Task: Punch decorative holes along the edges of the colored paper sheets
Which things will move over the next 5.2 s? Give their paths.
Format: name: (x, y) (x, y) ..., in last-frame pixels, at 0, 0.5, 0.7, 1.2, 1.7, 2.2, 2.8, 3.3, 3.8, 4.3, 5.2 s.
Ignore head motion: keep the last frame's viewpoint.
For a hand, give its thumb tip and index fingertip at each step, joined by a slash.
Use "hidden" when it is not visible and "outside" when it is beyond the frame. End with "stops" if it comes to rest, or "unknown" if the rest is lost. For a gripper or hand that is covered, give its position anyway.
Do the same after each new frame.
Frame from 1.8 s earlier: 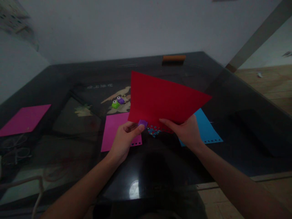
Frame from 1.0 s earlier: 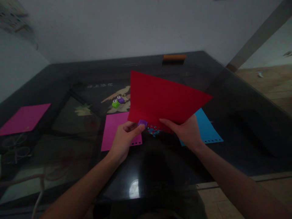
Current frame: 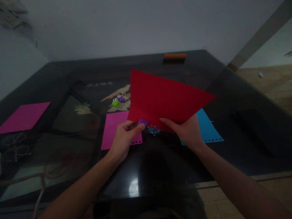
red paper sheet: (164, 101) (164, 101) (164, 101) (170, 100) (173, 105) (173, 105) (172, 106) (183, 155) (193, 164) (169, 113) (170, 119)
purple craft punch: (143, 123) (143, 122) (143, 122) (146, 124) (150, 125) (151, 126) (151, 127) (155, 128) (156, 132) (155, 136) (160, 141)
left hand: (145, 124)/(146, 121) (145, 124)/(145, 121) (145, 124)/(146, 121) (149, 125)/(150, 121) (153, 126)/(154, 123) (153, 127)/(153, 123) (155, 130)/(151, 118) (155, 137)/(153, 123) (154, 140)/(157, 128) (157, 139)/(155, 127) (159, 145)/(159, 135)
right hand: (161, 118)/(166, 107) (161, 118)/(166, 106) (161, 118)/(166, 106) (165, 121)/(171, 107) (170, 123)/(173, 112) (170, 122)/(174, 111) (171, 122)/(174, 111) (188, 136)/(174, 135) (188, 136)/(176, 140) (174, 128)/(172, 115) (178, 130)/(173, 114)

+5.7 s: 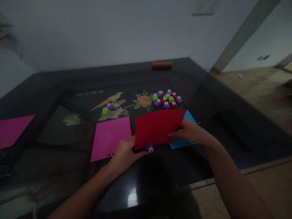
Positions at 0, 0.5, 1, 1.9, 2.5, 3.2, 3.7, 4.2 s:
red paper sheet: (158, 127) (157, 119) (157, 114) (207, 86) (215, 90) (212, 91) stops
purple craft punch: (149, 147) (147, 143) (147, 141) (139, 128) (150, 101) hidden hidden hidden
left hand: (148, 151)/(150, 142) (148, 148)/(147, 136) (148, 148)/(147, 139) (143, 132)/(142, 118) (152, 103)/(153, 99) (161, 107)/(160, 104) (161, 105)/(160, 102) (161, 105)/(160, 102)
right hand: (168, 134)/(162, 127) (167, 126)/(164, 122) (167, 123)/(163, 120) (209, 101)/(209, 98) (218, 103)/(217, 99) stops

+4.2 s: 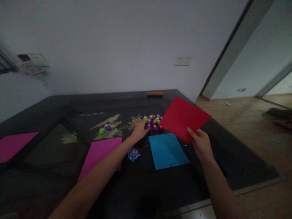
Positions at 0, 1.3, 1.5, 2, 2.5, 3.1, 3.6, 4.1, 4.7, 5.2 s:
red paper sheet: (184, 119) (164, 138) (165, 140) (169, 146) (168, 148) (167, 149) stops
left hand: (150, 128)/(149, 125) (150, 144)/(149, 144) (153, 146)/(151, 147) (151, 146)/(152, 144) (156, 160)/(157, 147) stops
right hand: (187, 128)/(188, 125) (176, 133)/(175, 131) (176, 134)/(175, 132) (176, 138)/(177, 135) (174, 139)/(175, 137) (174, 138)/(175, 136) (177, 137)/(177, 134) stops

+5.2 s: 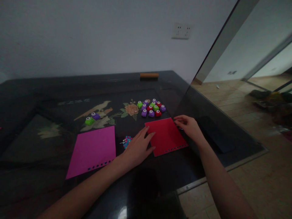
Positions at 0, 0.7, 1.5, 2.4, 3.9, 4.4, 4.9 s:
pink paper sheet with punched edge: (94, 150) (94, 150) (94, 150) (93, 149) (85, 122) (82, 120) (81, 119)
left hand: (154, 147)/(156, 134) (122, 132)/(127, 127) (87, 141)/(88, 132) (90, 147)/(90, 132) (75, 130)/(81, 127) (82, 136)/(83, 144) (85, 139)/(88, 141)
right hand: (176, 122)/(174, 119) (176, 120)/(175, 118) (108, 130)/(108, 125) (105, 142)/(105, 128) (104, 120)/(101, 119) (103, 117)/(101, 116) (102, 116)/(100, 114)

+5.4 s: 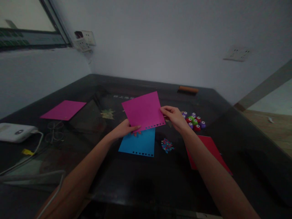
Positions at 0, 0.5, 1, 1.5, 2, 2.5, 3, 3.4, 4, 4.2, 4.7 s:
pink paper sheet with punched edge: (144, 112) (139, 108) (122, 98) (125, 99) (129, 100) (140, 110) (156, 117) (158, 118) stops
purple craft punch: (141, 113) (141, 113) (141, 113) (142, 111) (149, 112) (164, 131) (171, 140) (168, 143) stops
left hand: (141, 127)/(140, 131) (138, 123)/(138, 126) (128, 114)/(129, 115) (130, 114)/(131, 116) (135, 117)/(136, 118) (145, 126)/(147, 125) (155, 134)/(151, 137) (158, 136)/(155, 136) (158, 137)/(156, 137) (158, 138)/(156, 138) (159, 139)/(157, 139)
right hand: (159, 109)/(157, 111) (156, 105)/(154, 110) (145, 111)/(146, 111) (141, 114)/(142, 112) (146, 115)/(147, 113) (162, 137)/(161, 128) (172, 143)/(168, 135) (167, 147)/(165, 138) stops

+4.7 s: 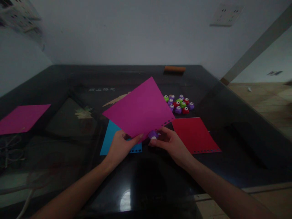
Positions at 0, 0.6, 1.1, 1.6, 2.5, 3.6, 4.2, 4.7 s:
pink paper sheet with punched edge: (140, 110) (134, 113) (132, 117) (133, 116) (135, 118) (135, 118) (135, 117) (135, 115)
left hand: (143, 134)/(142, 133) (144, 136)/(141, 145) (142, 137)/(142, 140) (143, 137)/(143, 145) (144, 137)/(146, 142) (144, 138)/(145, 143) (143, 139)/(144, 144) (143, 137)/(144, 138)

